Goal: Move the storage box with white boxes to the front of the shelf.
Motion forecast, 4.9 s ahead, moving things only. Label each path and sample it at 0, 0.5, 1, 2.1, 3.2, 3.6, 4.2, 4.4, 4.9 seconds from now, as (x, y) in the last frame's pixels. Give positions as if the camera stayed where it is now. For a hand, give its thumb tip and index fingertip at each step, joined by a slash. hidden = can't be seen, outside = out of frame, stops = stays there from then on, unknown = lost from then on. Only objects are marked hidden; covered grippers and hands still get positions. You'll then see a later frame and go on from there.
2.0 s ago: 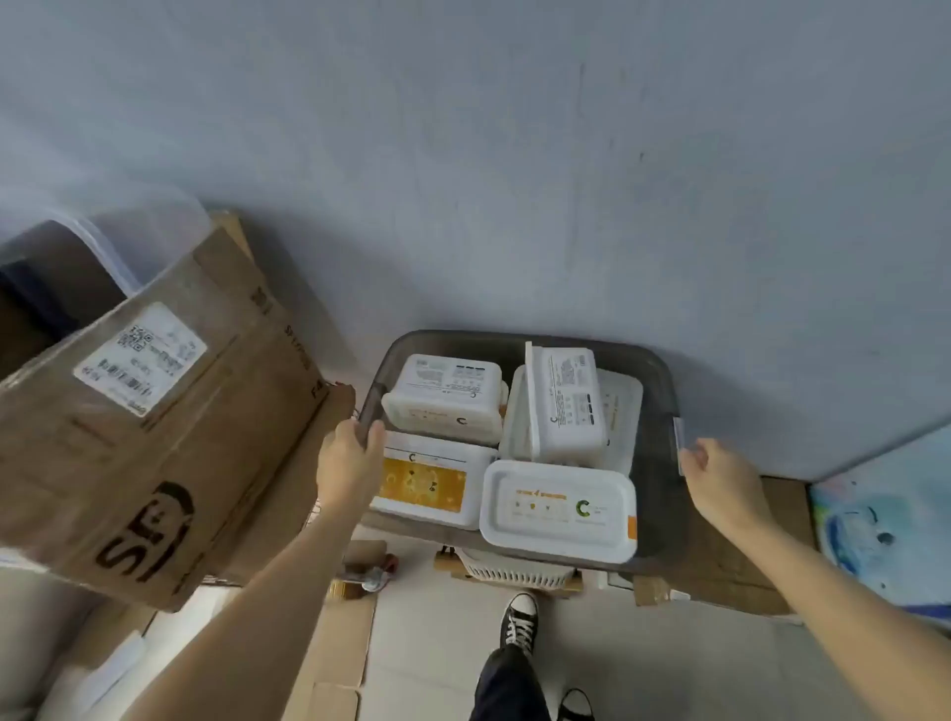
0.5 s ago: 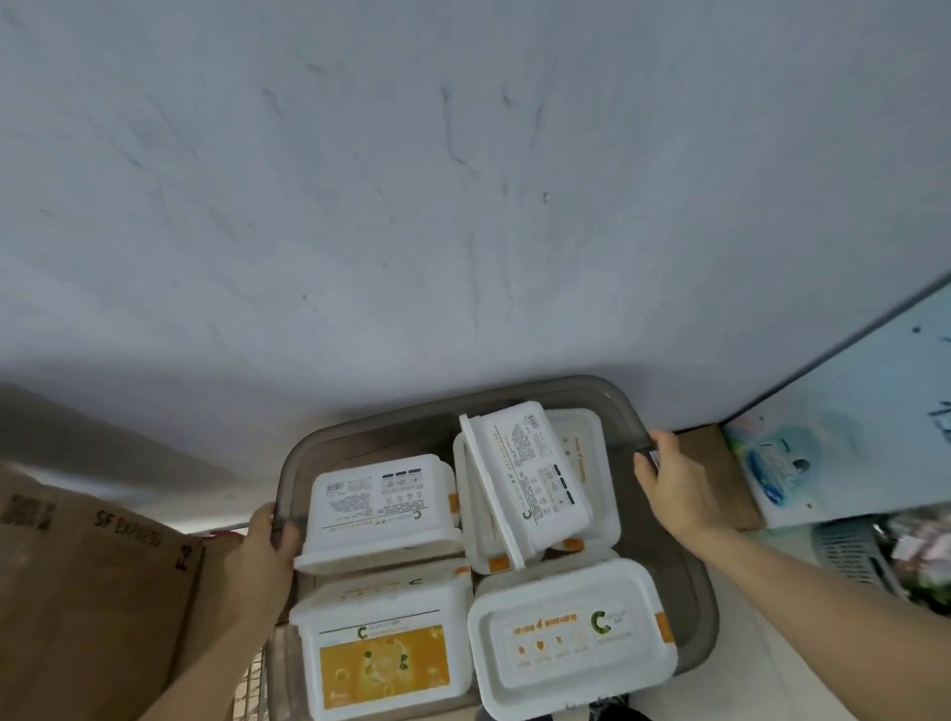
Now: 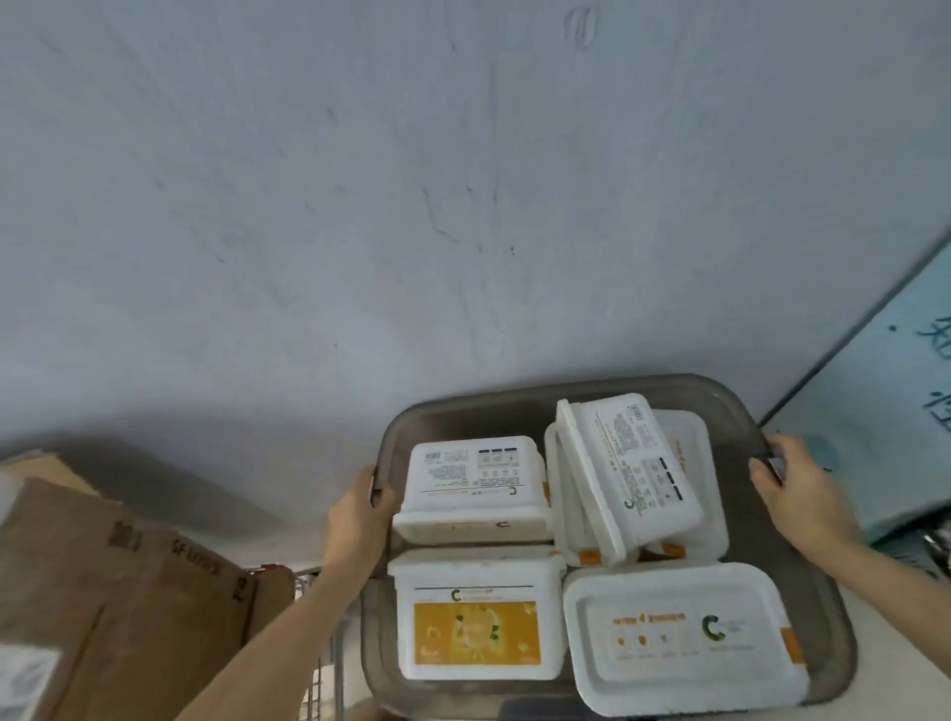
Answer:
translucent gray storage box: (594, 550) (804, 630) outside hidden hidden hidden hidden hidden hidden
left hand: (385, 483)/(384, 470) (587, 449)/(576, 430) outside outside unknown
right hand: (756, 463)/(770, 445) outside outside unknown

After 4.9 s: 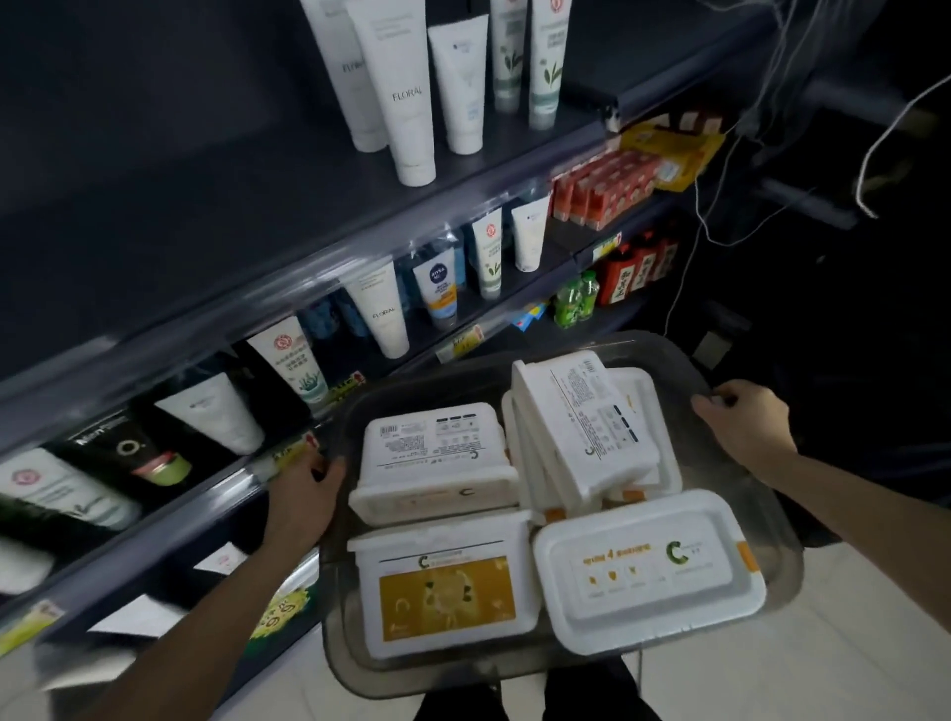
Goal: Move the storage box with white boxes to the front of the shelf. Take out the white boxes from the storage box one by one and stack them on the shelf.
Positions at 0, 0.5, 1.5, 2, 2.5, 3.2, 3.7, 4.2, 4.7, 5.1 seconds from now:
translucent gray storage box: (553, 508) (551, 447) (548, 416) (548, 415) (538, 416) stops
white box with yellow label: (446, 584) (446, 584) (446, 584) (446, 584) (446, 584) (446, 584) (495, 481) (495, 481) (479, 408) (358, 210)
left hand: (339, 456)/(333, 475) (363, 459)/(355, 478) (374, 441)/(371, 462) (375, 445)/(369, 471) (444, 398)/(436, 393) (427, 426)/(423, 454) (427, 444)/(423, 457) (423, 477)/(416, 479) (405, 402)/(403, 422) (199, 146)/(212, 180)
right hand: (697, 396)/(708, 406) (644, 331)/(655, 343) (619, 311)/(628, 318) (609, 311)/(615, 311) (579, 313)/(578, 303) (555, 363)/(546, 354) (508, 382)/(525, 405) (528, 405)/(525, 416) (545, 339)/(539, 338) (451, 119)/(448, 130)

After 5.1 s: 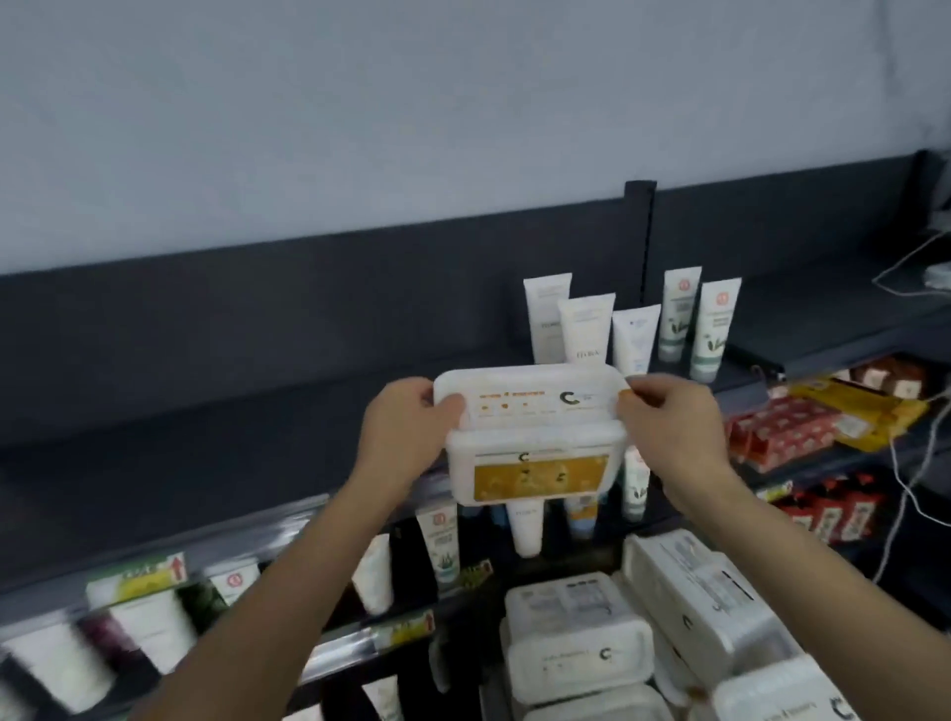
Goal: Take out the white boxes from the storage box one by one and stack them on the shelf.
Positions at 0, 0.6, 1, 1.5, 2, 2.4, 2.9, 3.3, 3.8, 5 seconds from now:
white box with yellow label: (533, 434) (403, 359) (398, 362) (392, 352) stops
white box with yellow label: (575, 635) (575, 635) (575, 635) (575, 635) (580, 637) (578, 620) (584, 586) (546, 561) (429, 414) (269, 418)
white box with yellow label: (780, 694) (780, 694) (780, 694) (780, 694) (780, 694) (780, 694) outside (754, 663) (617, 453) (410, 394)
left hand: (451, 396)/(449, 413) (346, 335)/(340, 355) (351, 339)/(333, 348) (541, 527)/(536, 515) (562, 642)/(561, 626) (569, 579)/(550, 575) (559, 558)/(549, 569) (522, 524)/(511, 539) (390, 389)/(391, 403) (235, 364)/(239, 369)
right hand: (627, 397)/(621, 399) (456, 329)/(449, 312) (443, 340)/(450, 323) (623, 504)/(613, 495) (755, 631)/(723, 613) (796, 626)/(775, 608) (845, 671)/(867, 694) (809, 582)/(827, 604) (690, 394)/(708, 422) (464, 359)/(469, 368)

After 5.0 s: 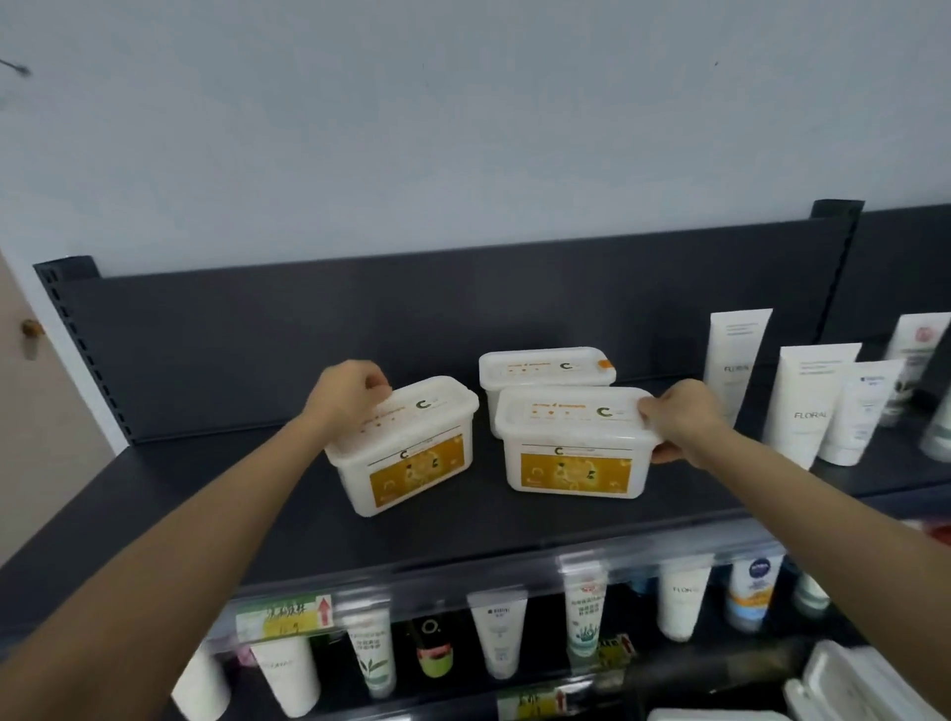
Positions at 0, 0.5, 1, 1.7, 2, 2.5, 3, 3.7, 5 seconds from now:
white box with yellow label: outside outside outside outside outside outside (781, 715) (568, 415) (474, 338)
white box with yellow label: (869, 687) (869, 687) (869, 687) (869, 687) outside outside (918, 677) (713, 385) (589, 338)
left hand: (388, 386)/(390, 390) (402, 434)/(430, 398) (718, 654)/(713, 622) outside outside outside (707, 615)/(685, 640) (520, 347)/(513, 377) (472, 274)/(450, 279)
right hand: (640, 404)/(646, 415) (647, 395)/(646, 419) (848, 596)/(839, 584) outside outside outside outside (855, 378)/(839, 398) (661, 295)/(662, 327)

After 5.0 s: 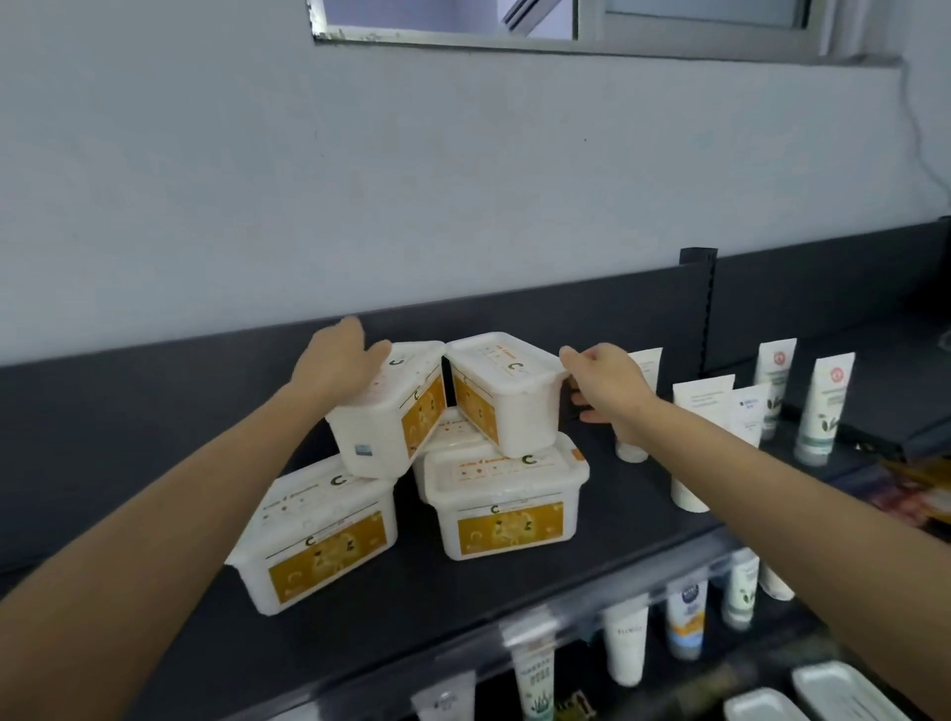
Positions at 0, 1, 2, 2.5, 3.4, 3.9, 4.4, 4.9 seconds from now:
white box with yellow label: (765, 708) (765, 708) outside outside (706, 696) (570, 504) (360, 588) (276, 590)
white box with yellow label: outside outside outside outside outside (838, 537) (574, 575) (442, 571)
left hand: (382, 340)/(360, 346) outside outside outside outside (590, 572)/(593, 562) (329, 684)/(345, 666) (220, 673)/(235, 659)
right hand: (565, 349)/(571, 376) outside outside outside outside (890, 464)/(917, 486) (630, 492)/(637, 500) (510, 532)/(510, 508)

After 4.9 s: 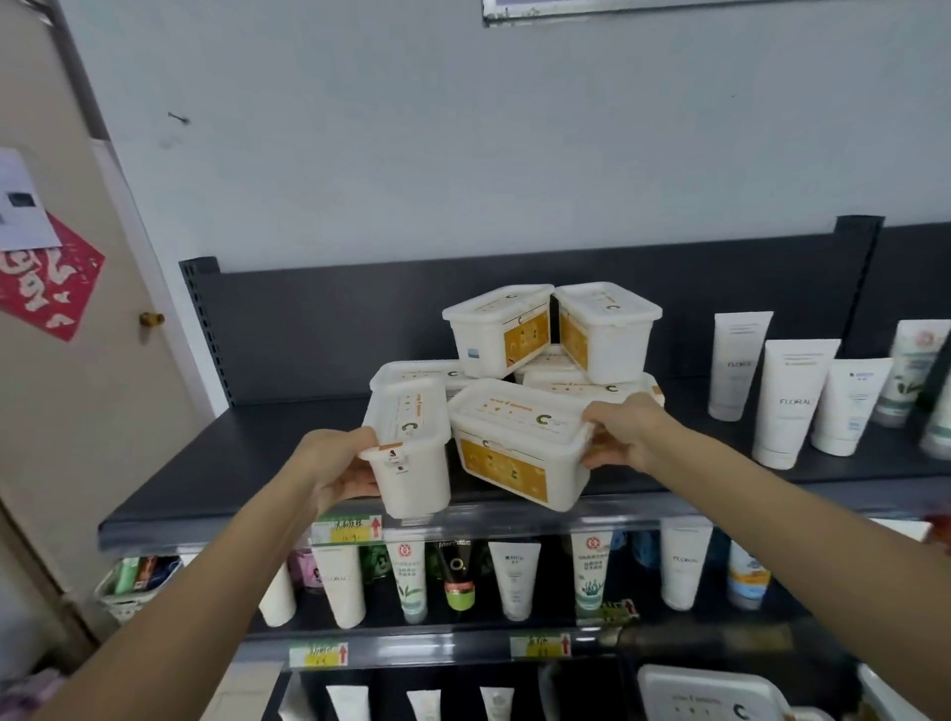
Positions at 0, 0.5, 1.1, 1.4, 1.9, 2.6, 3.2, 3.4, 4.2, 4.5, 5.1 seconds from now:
white box with yellow label: (409, 444) (384, 439) (386, 446) stops
white box with yellow label: (523, 440) (495, 430) (500, 438) (512, 442) stops
white box with yellow label: (712, 696) (712, 696) (712, 696) (712, 696) (712, 696) outside outside outside (786, 593) (738, 496) (459, 367)
white box with yellow label: (899, 699) (899, 699) (899, 699) (899, 699) (899, 699) outside outside outside outside (897, 496) (608, 361)
left hand: (381, 454)/(389, 452) (348, 447)/(354, 446) (351, 437)/(348, 451) (472, 393)/(462, 369) (749, 574)/(738, 567) (724, 691)/(709, 674) (734, 715)/(709, 694) (725, 696)/(701, 686) (755, 546)/(745, 570) (704, 454)/(703, 471) (435, 333)/(435, 351)
right hand: (580, 426)/(585, 413) (555, 405)/(564, 400) (563, 408)/(564, 409) (589, 416)/(594, 426) (828, 583)/(826, 592) outside outside outside outside outside (669, 348)/(654, 362)

